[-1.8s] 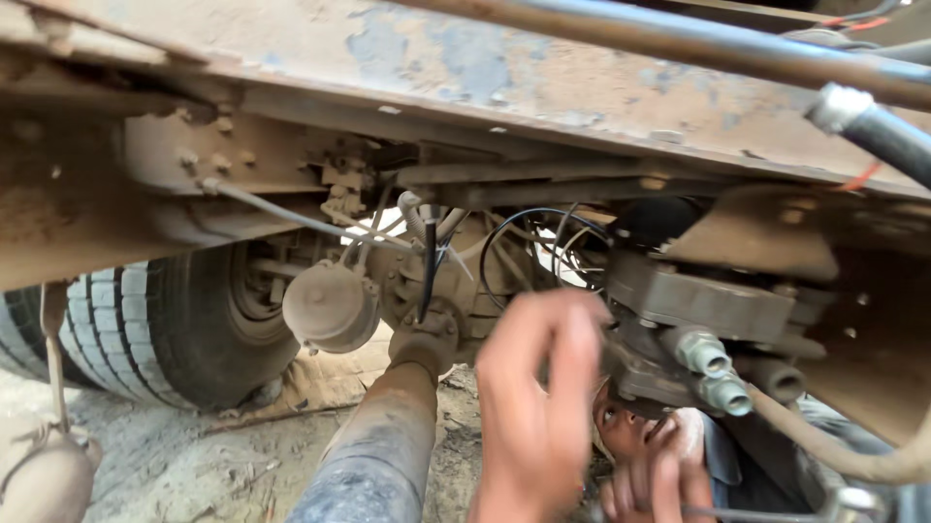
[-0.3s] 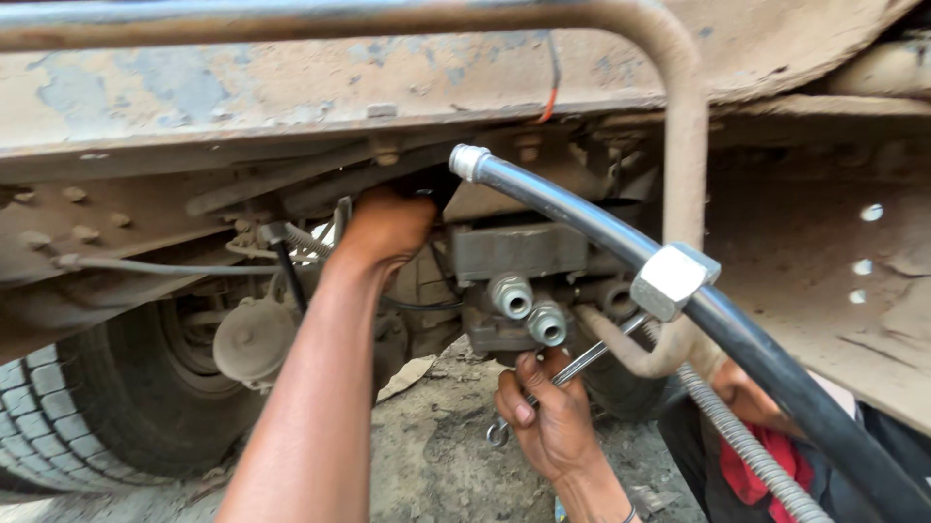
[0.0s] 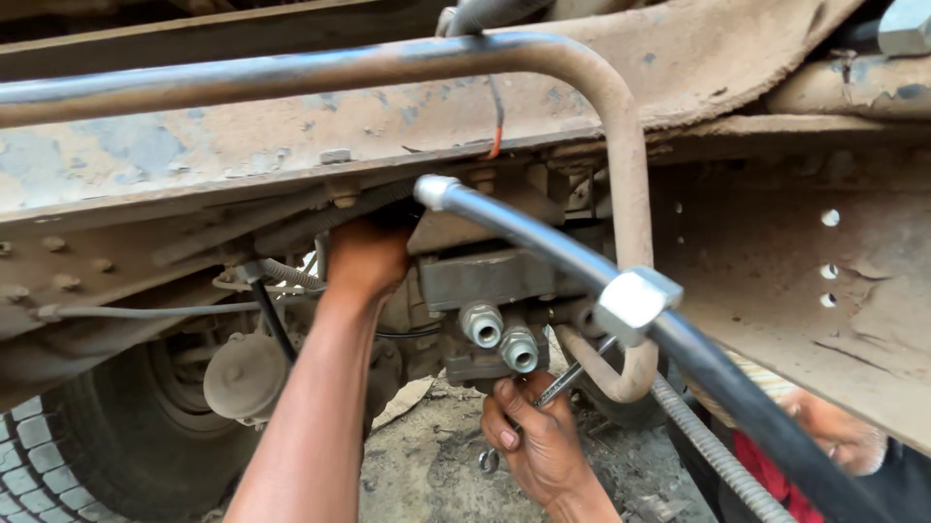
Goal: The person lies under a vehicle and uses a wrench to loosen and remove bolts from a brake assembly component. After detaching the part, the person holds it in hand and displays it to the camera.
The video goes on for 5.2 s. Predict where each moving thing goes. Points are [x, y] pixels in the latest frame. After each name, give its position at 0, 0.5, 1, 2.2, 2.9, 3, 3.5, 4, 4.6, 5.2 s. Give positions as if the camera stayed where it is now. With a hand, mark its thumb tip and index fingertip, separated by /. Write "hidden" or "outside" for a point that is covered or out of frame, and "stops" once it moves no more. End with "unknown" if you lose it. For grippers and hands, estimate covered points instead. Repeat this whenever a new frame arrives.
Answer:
silver wrench: [557, 386] [553, 394] [554, 399] [551, 397] [550, 395] [549, 396] [547, 398] [546, 397] [543, 401] [531, 412]
left hand: [412, 203]/[405, 189] [397, 220]/[400, 218] [407, 225]/[410, 196] [392, 210]/[384, 185] [394, 212]/[382, 186] [392, 214]/[379, 190] [386, 234]/[391, 212] [368, 245]/[380, 251] [374, 244]/[384, 219] [371, 259]/[375, 240]
right hand: [509, 384]/[498, 380] [503, 386]/[492, 397] [504, 385]/[500, 405] [501, 390]/[504, 394] [500, 389]/[504, 395] [502, 391]/[505, 393] [499, 389]/[503, 393] [495, 392]/[499, 393] [492, 395]/[494, 389] [492, 398]/[491, 392]

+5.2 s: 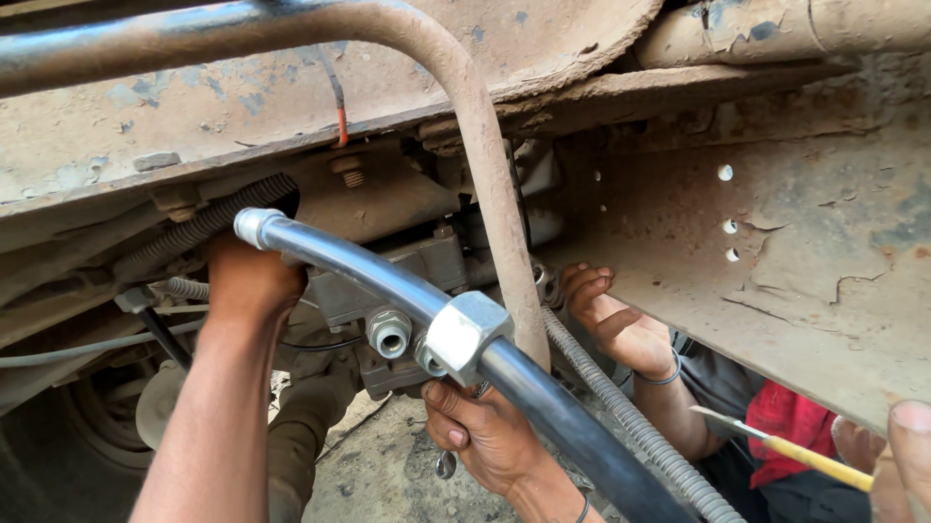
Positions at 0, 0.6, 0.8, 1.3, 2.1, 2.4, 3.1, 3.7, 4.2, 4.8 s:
silver wrench: [474, 395] [447, 461] [448, 463] [447, 463] [447, 464] [446, 462] [498, 380] [496, 376] [502, 374] [513, 369]
left hand: [292, 256]/[294, 235] [290, 236]/[298, 227] [276, 233]/[285, 226] [255, 321]/[284, 334] [807, 357]/[774, 335] [696, 388]/[654, 350] [292, 254]/[302, 238] [295, 242]/[301, 224] [345, 223]/[349, 192] [371, 169]/[363, 157]
right hand: [432, 387]/[433, 380] [430, 387]/[432, 386] [430, 388]/[432, 382] [428, 390]/[430, 384] [456, 400]/[466, 394] [452, 398]/[463, 393] [446, 378]/[452, 371] [439, 377]/[448, 384] [452, 377]/[463, 397] [462, 371]/[464, 373]

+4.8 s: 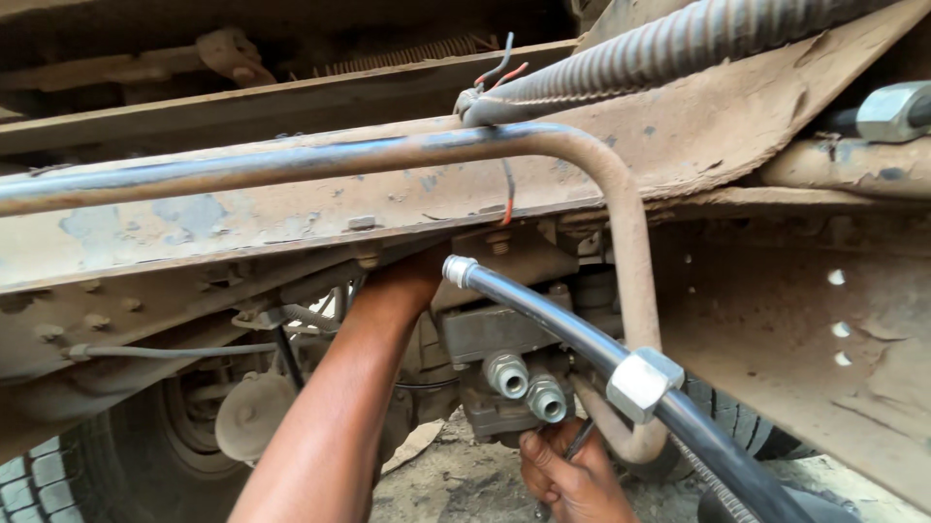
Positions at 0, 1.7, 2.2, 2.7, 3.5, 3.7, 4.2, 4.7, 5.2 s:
silver wrench: [576, 443] hidden [609, 441] [607, 460] hidden hidden hidden [804, 404] [802, 346]
left hand: [464, 232]/[456, 220] [503, 201]/[494, 177] [463, 220]/[453, 202] [477, 207]/[469, 183] unknown

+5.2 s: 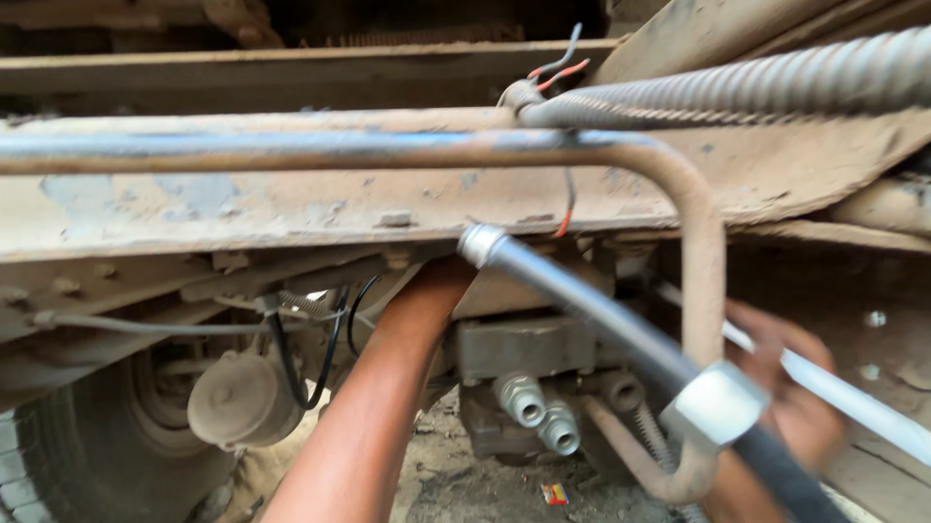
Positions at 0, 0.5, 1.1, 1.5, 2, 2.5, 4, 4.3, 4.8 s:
silver wrench: [815, 378] [683, 276] [689, 271] [678, 267] [804, 277] [778, 274] [795, 267] [800, 291] [699, 304]
right hand: [754, 353]/[745, 353] [673, 263]/[663, 277] [660, 260]/[649, 262] [732, 272]/[695, 266] [763, 268]/[723, 259] [751, 272]/[718, 262] [754, 274]/[755, 253] [728, 299]/[738, 269] [713, 302]/[698, 293]

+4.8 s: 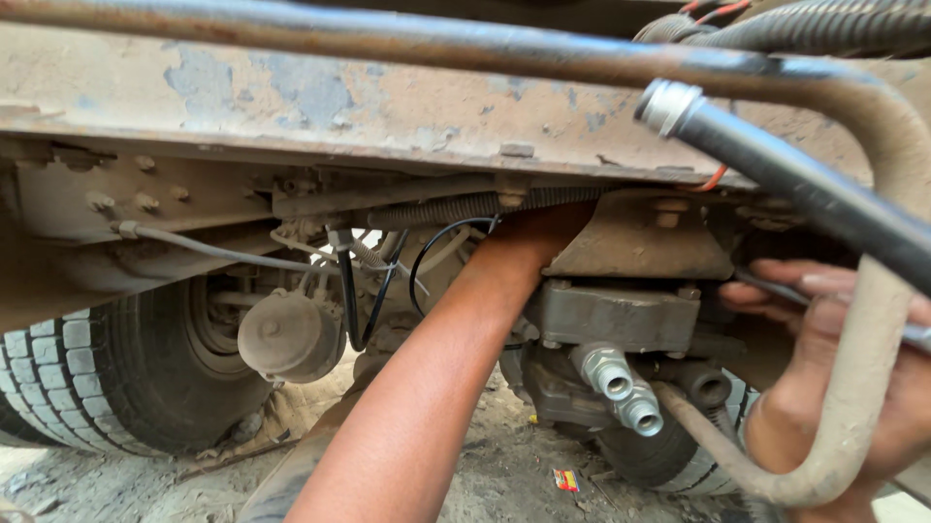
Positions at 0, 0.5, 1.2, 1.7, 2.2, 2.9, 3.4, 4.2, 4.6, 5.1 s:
silver wrench: [815, 302] [804, 274] [770, 281] [766, 241] [815, 308] [606, 477] [547, 494] [557, 485] stops
left hand: [583, 148]/[580, 110] [569, 173]/[565, 139] [567, 158]/[562, 123] [561, 147]/[556, 112] [600, 153]/[595, 121] [608, 184]/[604, 153] [603, 189]/[600, 160] [610, 182]/[607, 156] [609, 184]/[608, 159] [603, 178]/[602, 154]
right hand: [838, 301]/[813, 290] [839, 270]/[813, 265] [806, 306]/[792, 281] [832, 298]/[821, 269] [903, 431]/[891, 391] [660, 428]/[615, 415] [637, 424]/[553, 392] [623, 427]/[554, 393] stops

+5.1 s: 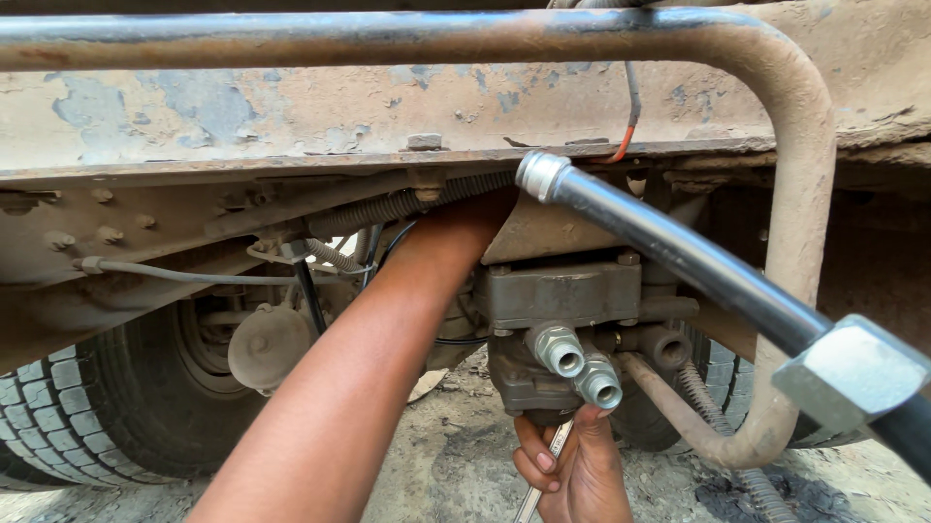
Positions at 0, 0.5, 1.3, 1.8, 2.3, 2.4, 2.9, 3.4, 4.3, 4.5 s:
left hand: [558, 152]/[555, 128] [545, 146]/[541, 122] [569, 162]/[566, 142] [565, 163]/[562, 143] [551, 161]/[550, 143] [554, 164]/[552, 146] [545, 160]/[544, 142] [538, 161]/[537, 145] [526, 161]/[526, 147] [522, 162]/[523, 148]
right hand: [603, 397]/[539, 371] [604, 393]/[543, 371] [604, 402]/[546, 371] [600, 400]/[551, 371] [603, 396]/[553, 370] stops

